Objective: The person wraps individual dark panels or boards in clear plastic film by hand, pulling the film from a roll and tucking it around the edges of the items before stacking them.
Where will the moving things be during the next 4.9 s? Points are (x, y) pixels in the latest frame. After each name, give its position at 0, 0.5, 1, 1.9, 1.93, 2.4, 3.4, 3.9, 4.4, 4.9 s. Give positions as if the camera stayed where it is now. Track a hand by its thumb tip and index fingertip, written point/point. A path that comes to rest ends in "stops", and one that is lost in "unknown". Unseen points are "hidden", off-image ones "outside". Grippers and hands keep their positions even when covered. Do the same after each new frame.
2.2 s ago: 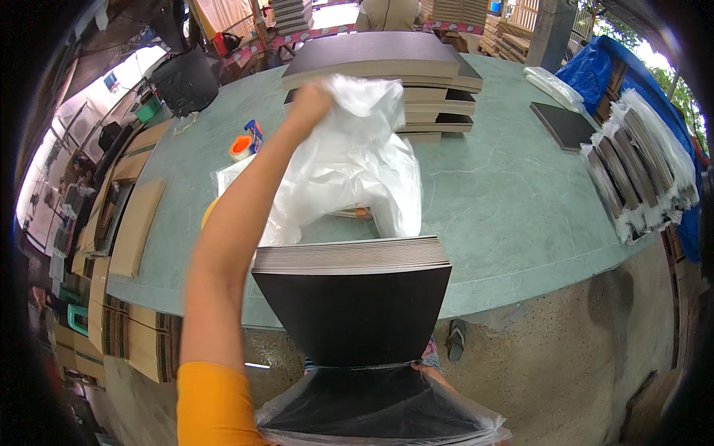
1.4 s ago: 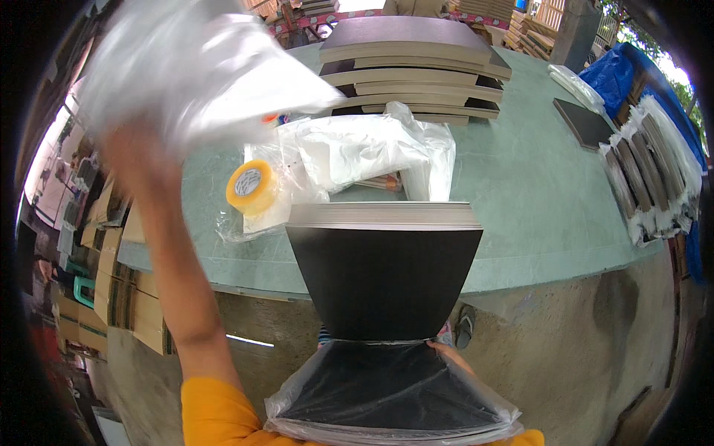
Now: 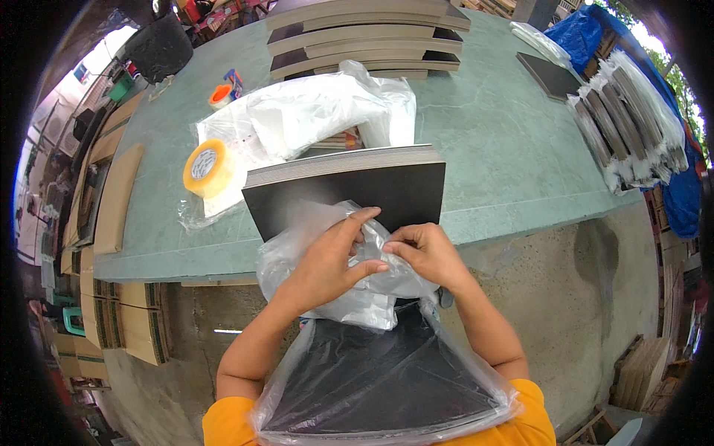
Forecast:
bunch of clear plastic bags: (324, 262) (340, 264) (370, 267) (300, 254) (295, 250) (333, 305) (335, 270) (351, 287) (262, 282) (268, 322)
black panel with white back: (357, 201) (357, 201) (357, 201) (357, 201) (357, 201) (357, 201) (357, 201) (357, 201) (339, 259) (385, 356)
left hand: (384, 273)/(374, 213) (179, 286)/(183, 283) (311, 266)/(308, 265) (259, 220)/(242, 202) (302, 263)/(291, 239) (318, 251)/(336, 260) (293, 318)/(295, 309) (313, 368)/(305, 346) (236, 246)/(253, 201) (316, 331)/(320, 328)
right hand: (387, 250)/(391, 249) (491, 216)/(475, 215) (484, 215)/(463, 218) (409, 281)/(415, 282) (404, 289)/(408, 282) (398, 356)/(381, 347) (465, 268)/(447, 241) (505, 190)/(511, 169) (486, 221)/(459, 183) (432, 298)/(429, 295)

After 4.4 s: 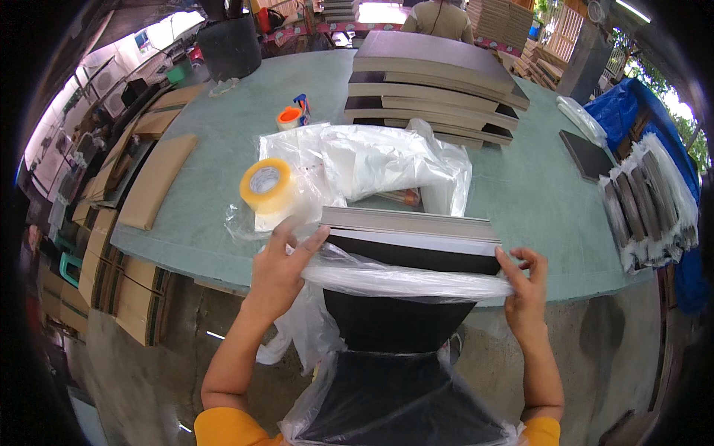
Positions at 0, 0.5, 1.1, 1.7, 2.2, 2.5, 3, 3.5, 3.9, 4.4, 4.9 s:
bunch of clear plastic bags: (318, 307) (284, 342) (291, 335) (386, 334) (393, 313) (395, 308) (421, 325) (412, 320) (355, 314) (433, 350) (382, 337)
black panel with white back: (402, 301) (391, 396) (397, 412) (409, 408) stops
left hand: (295, 268)/(327, 233) (330, 361)/(332, 359) (377, 379)/(373, 377) (409, 318)/(406, 312) (397, 289)/(394, 282) (331, 256)/(338, 260) (399, 312)/(392, 305) (399, 300)/(390, 296) (446, 354)/(440, 336) (405, 346)/(397, 343) (375, 390)/(379, 381)
right hand: (515, 288)/(502, 254) (445, 351)/(442, 348) (396, 396)/(386, 381) (432, 326)/(427, 305) (453, 324)/(452, 305) (472, 322)/(465, 323) (483, 294)/(475, 296) (478, 274)/(468, 283) (526, 296)/(528, 270) (496, 350)/(477, 372) (500, 296)/(500, 277)

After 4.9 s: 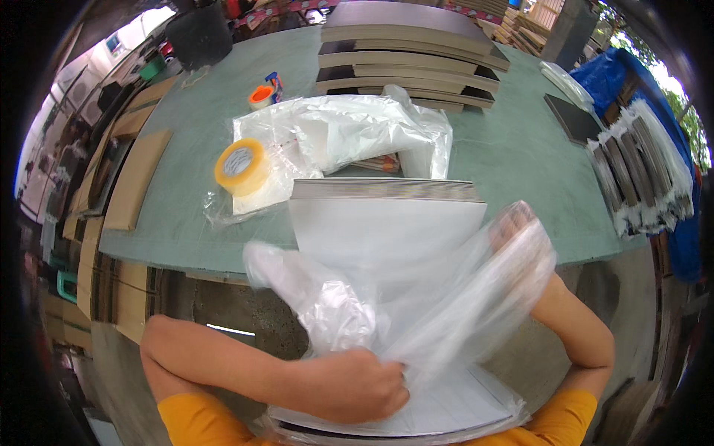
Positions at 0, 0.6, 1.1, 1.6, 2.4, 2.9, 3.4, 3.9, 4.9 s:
bunch of clear plastic bags: (368, 312) (277, 280) (278, 302) (287, 331) (382, 257) (397, 268) (375, 263) (385, 266) (381, 291)
black panel with white back: (385, 245) (373, 273) (388, 346) (394, 382) stops
left hand: (366, 368)/(370, 359) (268, 227)/(270, 181) (298, 331)/(309, 331) (334, 388)/(353, 381) (363, 237)/(355, 209) (370, 264)/(370, 241) (345, 244)/(340, 225) (325, 259)/(333, 250) (390, 257)/(384, 249)
right hand: (491, 261)/(490, 241) (493, 253)/(474, 212) (466, 331)/(453, 324) (485, 370)/(448, 378) (425, 256)/(430, 232) (431, 266)/(466, 226) (418, 298)/(434, 263) (474, 231)/(456, 231) (447, 258)/(441, 265)

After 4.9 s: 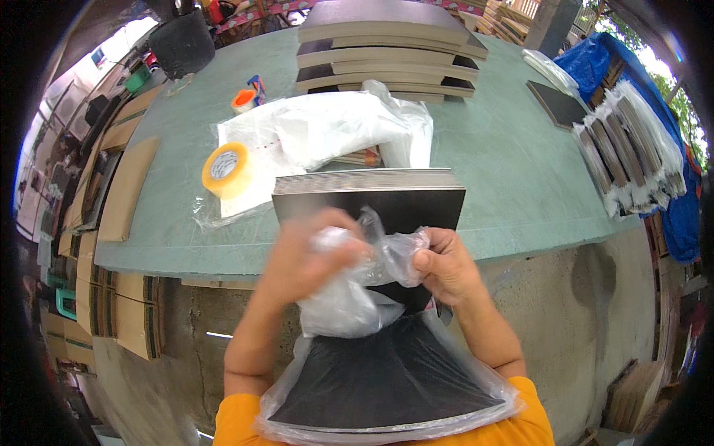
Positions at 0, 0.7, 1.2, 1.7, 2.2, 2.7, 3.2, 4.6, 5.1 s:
bunch of clear plastic bags: (357, 284) (376, 313) (361, 324) (345, 296) (342, 308) (317, 282) (270, 291) (300, 311) (360, 283)
black panel with white back: (374, 223) (374, 223) (374, 223) (374, 223) (374, 223) (374, 223) (357, 262) (381, 385) (381, 385)
left hand: (362, 249)/(356, 242) (399, 288)/(390, 277) (324, 297)/(351, 292) (346, 335)/(350, 322) (341, 371)/(338, 362) (288, 307)/(291, 295) (255, 233)/(274, 185) (395, 305)/(387, 299) (341, 250)/(319, 199)
right hand: (420, 245)/(415, 253) (406, 299)/(406, 263) (444, 375)/(425, 379) (472, 259)/(467, 243) (448, 266)/(436, 237) (465, 296)/(455, 287) (484, 213)/(464, 175) (382, 342)/(380, 327) (430, 345)/(405, 320)

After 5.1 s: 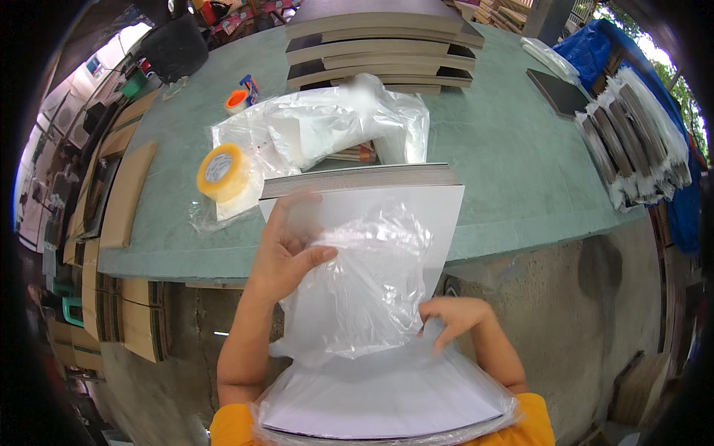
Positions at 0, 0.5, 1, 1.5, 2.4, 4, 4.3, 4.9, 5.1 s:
bunch of clear plastic bags: (357, 284) (352, 289) (399, 313) (373, 322) (301, 264) (280, 267) (264, 293) (294, 340) (269, 328)
black panel with white back: (368, 229) (368, 229) (368, 229) (368, 229) (368, 229) (351, 259) (348, 272) (392, 378) (378, 377)
left hand: (335, 251)/(312, 199) (333, 257)/(324, 236) (397, 298)/(401, 284) (373, 290)/(365, 288) (360, 304)/(344, 280) (238, 242)/(227, 211) (252, 253)/(258, 223) (318, 326)/(313, 320) (299, 394)/(314, 384)
right hand: (431, 346)/(406, 321) (417, 293)/(428, 291) (436, 272)/(430, 281) (393, 277)/(385, 280) (400, 286)/(393, 283) (483, 219)/(478, 197) (489, 249)/(479, 222) (435, 295)/(438, 288) (481, 337)/(458, 339)

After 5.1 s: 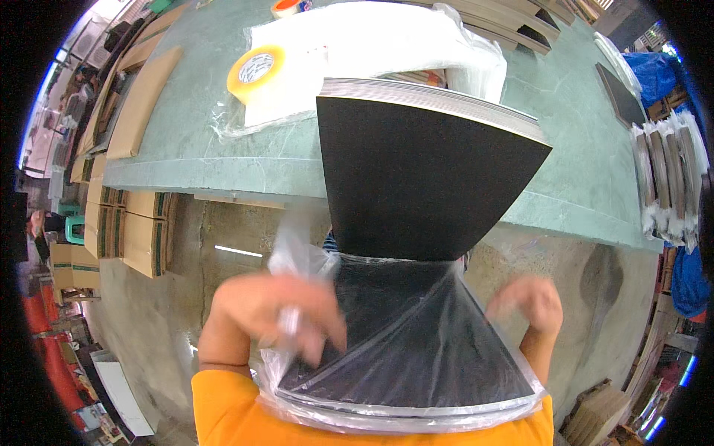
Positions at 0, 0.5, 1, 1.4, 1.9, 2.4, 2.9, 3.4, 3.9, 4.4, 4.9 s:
bunch of clear plastic bags: (296, 262) (356, 257) (408, 198) (405, 205) (431, 210) (362, 202) (377, 237) (392, 211) (436, 270) (392, 213) (414, 222)
left hand: (322, 350)/(340, 338) (455, 247)/(455, 223) (384, 144)/(373, 139) (387, 166)/(378, 157) (469, 234)/(441, 221) (231, 155)/(230, 150) (472, 218)/(455, 205) (442, 285)/(452, 259) (413, 254)/(414, 266) (359, 272)/(363, 258) (329, 278)/(324, 270)
right hand: (530, 313)/(504, 309) (404, 278)/(393, 258) (458, 266)/(452, 217) (474, 216)/(471, 213) (468, 196)/(463, 210) (473, 216)/(464, 221) (483, 194)/(468, 204) (522, 261)/(526, 234) (483, 315)/(453, 295) (502, 243)/(493, 219) (548, 189)/(550, 177)

